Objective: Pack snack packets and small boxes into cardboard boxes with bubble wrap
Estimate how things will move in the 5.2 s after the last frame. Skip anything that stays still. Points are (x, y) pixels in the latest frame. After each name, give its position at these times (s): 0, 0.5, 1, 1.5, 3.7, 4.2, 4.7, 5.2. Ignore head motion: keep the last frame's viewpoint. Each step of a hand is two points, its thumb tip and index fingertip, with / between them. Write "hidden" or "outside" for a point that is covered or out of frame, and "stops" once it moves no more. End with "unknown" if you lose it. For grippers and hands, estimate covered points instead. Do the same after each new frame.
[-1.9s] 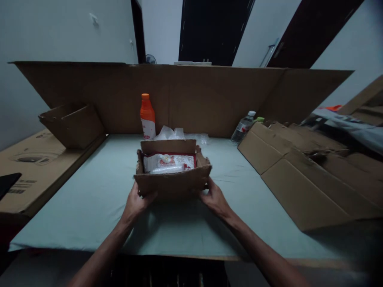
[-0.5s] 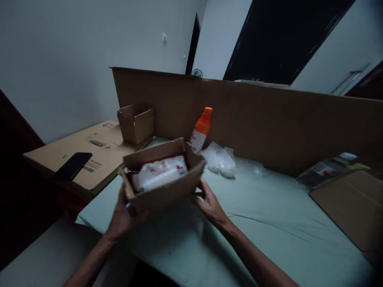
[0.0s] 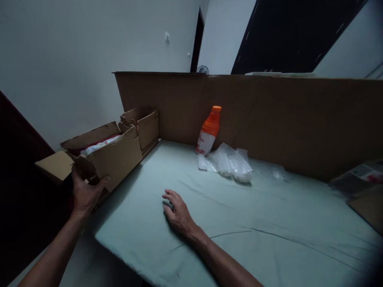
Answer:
open cardboard box with white packet and bubble wrap: (152, 171) (141, 158) (130, 146) stops
open cardboard box with red snack packets: outside outside outside outside (280, 233) (240, 206) (217, 192) (226, 189)
right hand: (166, 208)/(160, 197) (165, 210)/(160, 204) (170, 227)/(166, 222) (341, 279)/(330, 258) unknown

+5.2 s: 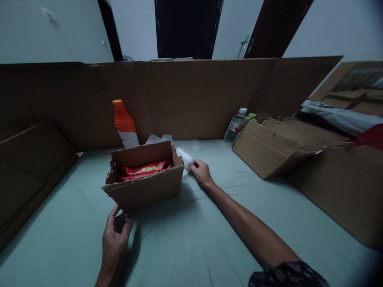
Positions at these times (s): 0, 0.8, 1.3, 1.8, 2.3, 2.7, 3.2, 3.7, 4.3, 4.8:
strip of bubble wrap: (185, 159) (214, 194) (214, 194) (212, 201) (198, 273) (179, 248) (174, 247) (181, 240) (180, 282) outside
left hand: (131, 215)/(120, 204) (130, 218)/(119, 199) (133, 220)/(123, 196) (128, 217)/(119, 200) (152, 259)/(145, 222) (171, 253)/(169, 242) (161, 254)/(162, 241) (156, 260)/(159, 245) outside unknown
right hand: (189, 164)/(188, 166) (175, 185)/(172, 171) (185, 196)/(181, 180) (216, 195)/(214, 193) (203, 261)/(195, 248) (220, 225)/(217, 219) (177, 233)/(175, 221) (210, 203)/(204, 197) (198, 199)/(188, 196) (178, 216)/(166, 207)

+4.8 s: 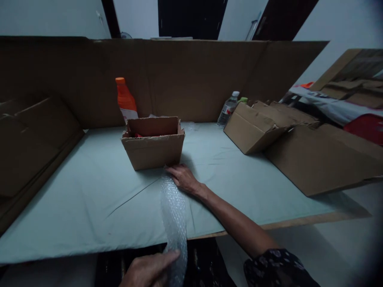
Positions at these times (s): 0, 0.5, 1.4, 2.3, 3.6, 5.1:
strip of bubble wrap: (174, 223) (174, 224) (169, 208) stops
right hand: (173, 176)/(164, 170) (184, 186)/(175, 176) (180, 214)/(172, 217) (177, 235)/(164, 228) (177, 224)/(171, 224) (177, 227)/(168, 227)

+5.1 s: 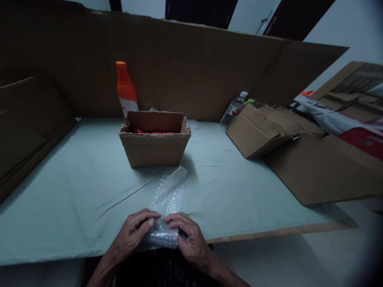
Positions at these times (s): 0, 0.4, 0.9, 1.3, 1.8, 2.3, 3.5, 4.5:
left hand: (154, 219)/(161, 219) (155, 220)/(161, 220) (157, 226)/(162, 222) (154, 215)/(159, 217) (149, 217)/(157, 215) (153, 221)/(159, 216) (152, 209)/(154, 204) (153, 212)/(155, 205)
right hand: (176, 233)/(166, 233) (176, 233)/(168, 234) (176, 231)/(168, 229) (174, 228)/(165, 226) (177, 220)/(170, 223) (179, 218)/(170, 219) (177, 223)/(169, 221) (177, 226)/(167, 223)

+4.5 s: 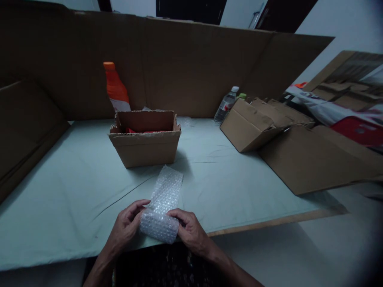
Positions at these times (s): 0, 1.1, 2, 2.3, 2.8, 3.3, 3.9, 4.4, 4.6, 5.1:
strip of bubble wrap: (163, 207) (163, 208) (163, 208) (163, 208) (164, 208) (161, 202) (164, 223) (164, 220) (166, 220) (166, 224)
left hand: (147, 210)/(150, 203) (147, 211)/(150, 204) (146, 211)/(150, 206) (146, 212)/(151, 207) (141, 212)/(149, 209) (137, 209)/(141, 198) (140, 226)/(144, 214) (142, 220)/(148, 214) (143, 221)/(148, 220) (149, 222)/(152, 220)
right hand: (171, 222)/(162, 220) (171, 222)/(162, 220) (171, 222)/(162, 221) (171, 223)/(162, 222) (172, 218)/(165, 218) (181, 193)/(166, 189) (167, 221)/(158, 216) (172, 208)/(165, 193) (180, 195)/(176, 184) (180, 192)/(175, 190)

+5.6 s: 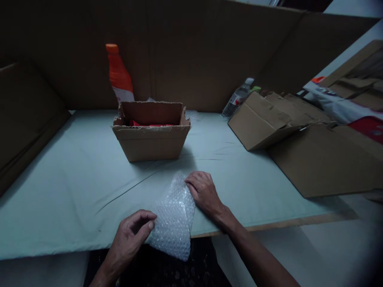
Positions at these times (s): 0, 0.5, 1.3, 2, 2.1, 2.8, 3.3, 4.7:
left hand: (153, 221)/(155, 220) (156, 214)/(158, 214) (159, 212)/(162, 214) (158, 212)/(162, 213) (158, 212)/(162, 213) (159, 212)/(162, 212) (158, 213)/(162, 213) (159, 227)/(162, 219)
right hand: (189, 182)/(183, 183) (184, 180)/(181, 179) (185, 173)/(182, 175) (187, 175)/(183, 175) (184, 177)/(181, 178) (187, 175)/(183, 176) (188, 178)/(183, 174) (177, 270)/(167, 241)

